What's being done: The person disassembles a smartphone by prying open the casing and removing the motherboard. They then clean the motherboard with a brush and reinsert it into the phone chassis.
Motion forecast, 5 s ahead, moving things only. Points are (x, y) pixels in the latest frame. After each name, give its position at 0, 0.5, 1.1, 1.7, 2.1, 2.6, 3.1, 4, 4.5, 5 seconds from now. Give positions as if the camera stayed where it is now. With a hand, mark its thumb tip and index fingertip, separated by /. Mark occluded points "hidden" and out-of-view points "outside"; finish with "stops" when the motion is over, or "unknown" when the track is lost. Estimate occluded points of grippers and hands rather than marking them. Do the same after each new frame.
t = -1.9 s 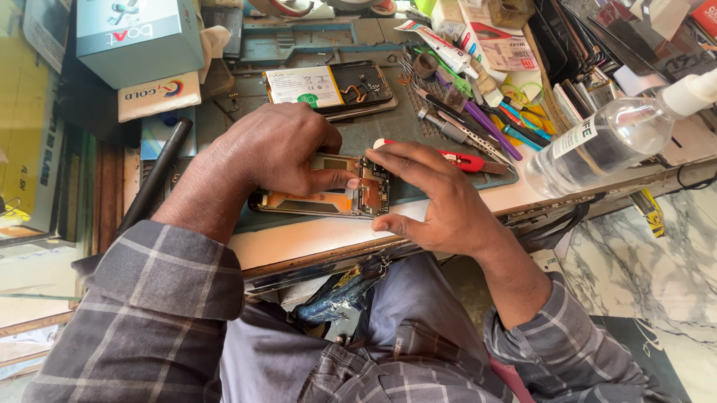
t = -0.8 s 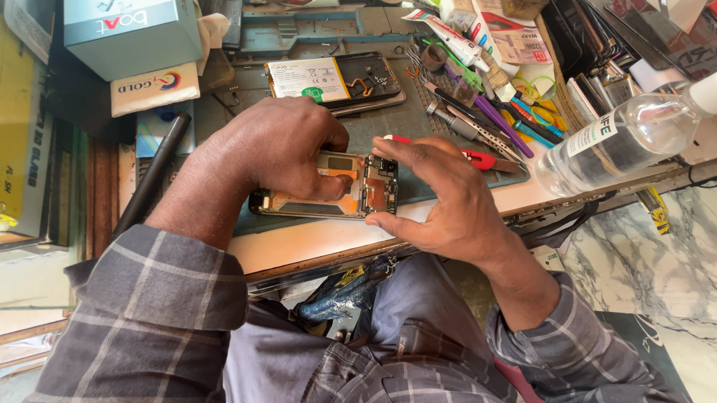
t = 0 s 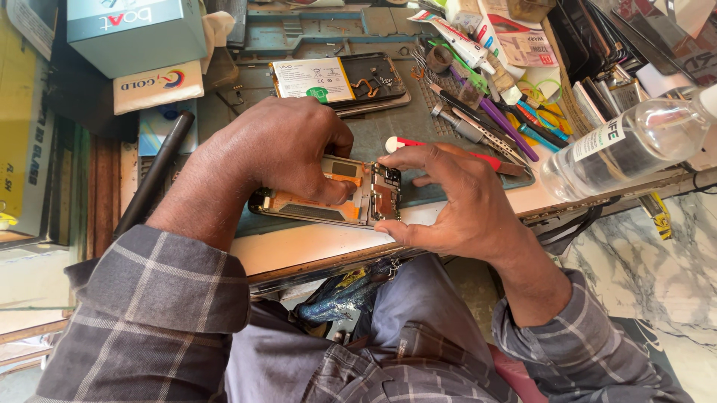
open smartphone chassis with orange flex cable: (324, 193) (323, 192) (320, 188) (325, 196) (341, 196) (327, 199) (319, 197) (318, 196) (321, 191) (318, 172)
phone motherboard with copper shield: (385, 195) (386, 193) (382, 188) (386, 188) (390, 179) (385, 191) (381, 193) (386, 193) (384, 191) (371, 168)
left hand: (342, 197)/(334, 160) (345, 193)/(330, 160) (346, 180)/(323, 165) (353, 183)/(318, 180) (360, 186)/(321, 181) (355, 189)/(316, 180) (350, 187)/(322, 176) (355, 188)/(324, 177) (358, 191)/(320, 159) (345, 171)/(317, 132)
right hand: (382, 231)/(387, 156) (385, 230)/(385, 155) (381, 227)/(388, 152) (397, 218)/(397, 147) (413, 196)/(397, 143) (396, 223)/(396, 149) (389, 229)/(402, 159) (386, 231)/(402, 159) (375, 232)/(400, 160) (380, 222)/(414, 116)

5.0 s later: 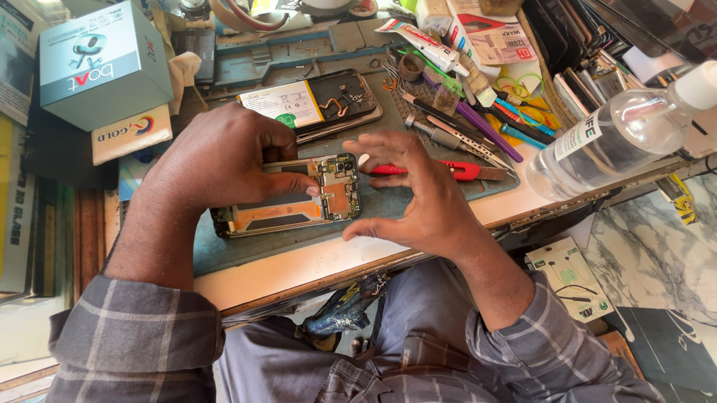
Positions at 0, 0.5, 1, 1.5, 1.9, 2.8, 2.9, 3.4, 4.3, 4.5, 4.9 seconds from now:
left hand: (311, 196)/(281, 160) (307, 181)/(280, 162) (305, 186)/(283, 164) (308, 193)/(290, 160) (315, 191)/(286, 164) (310, 198)/(291, 170) (312, 199)/(291, 168) stops
right hand: (348, 243)/(366, 137) (348, 230)/(357, 142) (348, 233)/(352, 143) (346, 232)/(347, 138) (347, 235)/(348, 130) (340, 238)/(348, 143) (342, 239)/(348, 144) (342, 237)/(344, 149) (347, 251)/(354, 133) (367, 193)/(381, 122) (370, 188)/(364, 141)

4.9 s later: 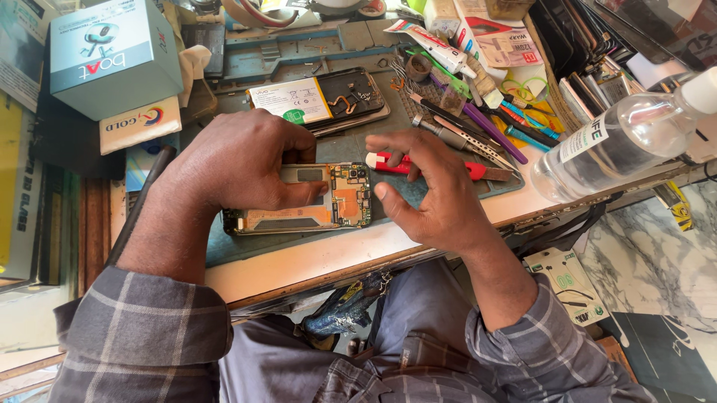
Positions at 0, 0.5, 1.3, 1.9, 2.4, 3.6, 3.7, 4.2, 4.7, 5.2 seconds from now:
red utility knife: (439, 167) (432, 166) (521, 109) (481, 134) (492, 126) (467, 144) (468, 144) (457, 104) (422, 82) (420, 87)
left hand: (318, 196)/(304, 164) (320, 224)/(304, 159) (331, 227)/(336, 160) (335, 229)/(326, 171) (335, 225)/(328, 163) (330, 230)/(329, 165) (332, 229)/(328, 164) (334, 227)/(330, 161) stops
right hand: (379, 187)/(375, 141) (440, 169)/(430, 134) (470, 121)/(479, 112) (434, 141)/(445, 126) (449, 132)/(459, 113) (403, 160)/(406, 143) (405, 161)/(407, 145) (410, 139)/(400, 131) (395, 113)/(384, 125) (394, 119)/(388, 119)

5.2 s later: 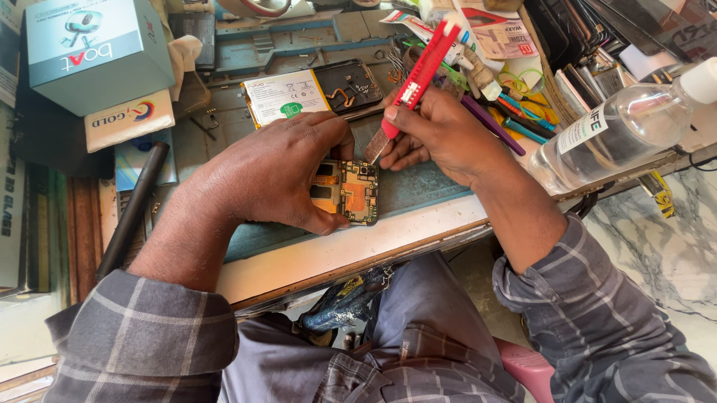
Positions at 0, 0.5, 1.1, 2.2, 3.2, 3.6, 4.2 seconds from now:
open smartphone chassis with orange flex cable: (308, 189) (307, 189) (541, 190) (446, 170) (293, 185) stops
phone motherboard with copper shield: (358, 193) (357, 192) (592, 210) (487, 173) (338, 184) stops
red utility knife: (419, 81) (413, 77) hidden (632, 131) (452, 166) (441, 178) (443, 184)
left hand: (334, 229)/(336, 157) (332, 228)/(335, 159) (471, 189)/(477, 139) (428, 189)/(443, 147) (319, 215)/(325, 158) (317, 216)/(325, 158) (325, 214)/(326, 157)
right hand: (393, 113)/(386, 113) (388, 112)/(384, 114) (533, 132)/(526, 119) (551, 131)/(559, 119) (380, 164)/(387, 159) (368, 166)/(378, 161) (379, 187)/(384, 165)

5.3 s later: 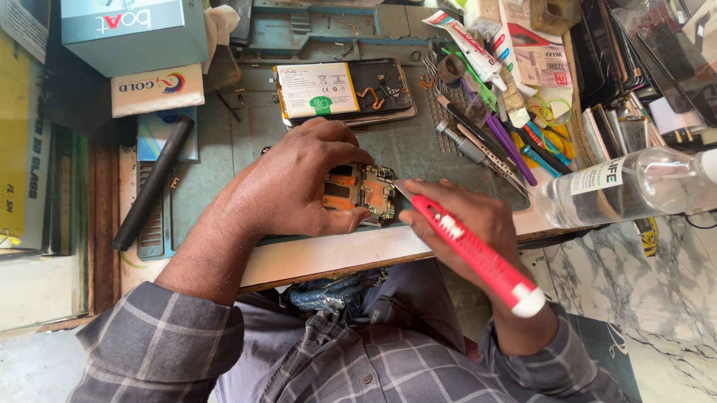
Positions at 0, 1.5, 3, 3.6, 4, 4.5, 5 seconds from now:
phone motherboard with copper shield: (375, 191) (373, 159) (390, 184) (391, 185) (386, 182) (379, 171) (386, 178)
red utility knife: (467, 244) (484, 223) (474, 221) (473, 220) (472, 221) (466, 230) (475, 231)
left hand: (359, 220)/(366, 160) (352, 195)/(361, 125) (368, 224)/(385, 149) (369, 222)/(386, 157) (370, 220)/(379, 181) (364, 181)/(365, 168) (369, 172)/(373, 157)
right hand: (404, 219)/(409, 183) (444, 185)/(455, 160) (414, 185)/(430, 170) (416, 185)/(431, 168) (412, 189)/(426, 171) (412, 198)/(424, 179) (420, 191)/(443, 171)

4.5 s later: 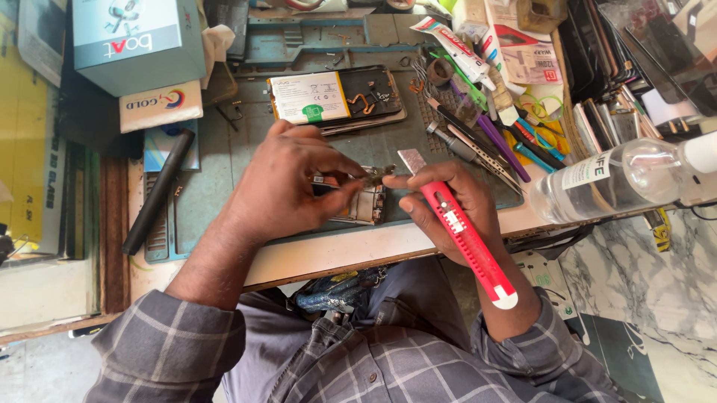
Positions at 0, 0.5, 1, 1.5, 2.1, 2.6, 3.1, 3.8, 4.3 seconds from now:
phone motherboard with copper shield: (371, 179) (378, 185) (378, 186) (376, 184) (375, 184) (371, 164) (396, 163) (429, 165) (431, 165)
red utility knife: (459, 232) (470, 232) (465, 229) (467, 225) (468, 226) (478, 221) (482, 219) (499, 220) (497, 219)
left hand: (356, 190)/(357, 177) (360, 181)/(364, 167) (356, 176)/(368, 119) (353, 173)/(366, 110) (346, 174)/(368, 121) (352, 165)/(361, 119) (374, 193)/(411, 156) (354, 181)/(370, 149) (333, 235)/(346, 139)
right hand: (405, 204)/(415, 184) (413, 196)/(434, 175) (411, 196)/(431, 174) (412, 191)/(432, 168) (414, 189)/(431, 168) (431, 171)/(441, 163) (425, 174)/(440, 168) (435, 176)/(470, 160) (436, 175)/(471, 161)

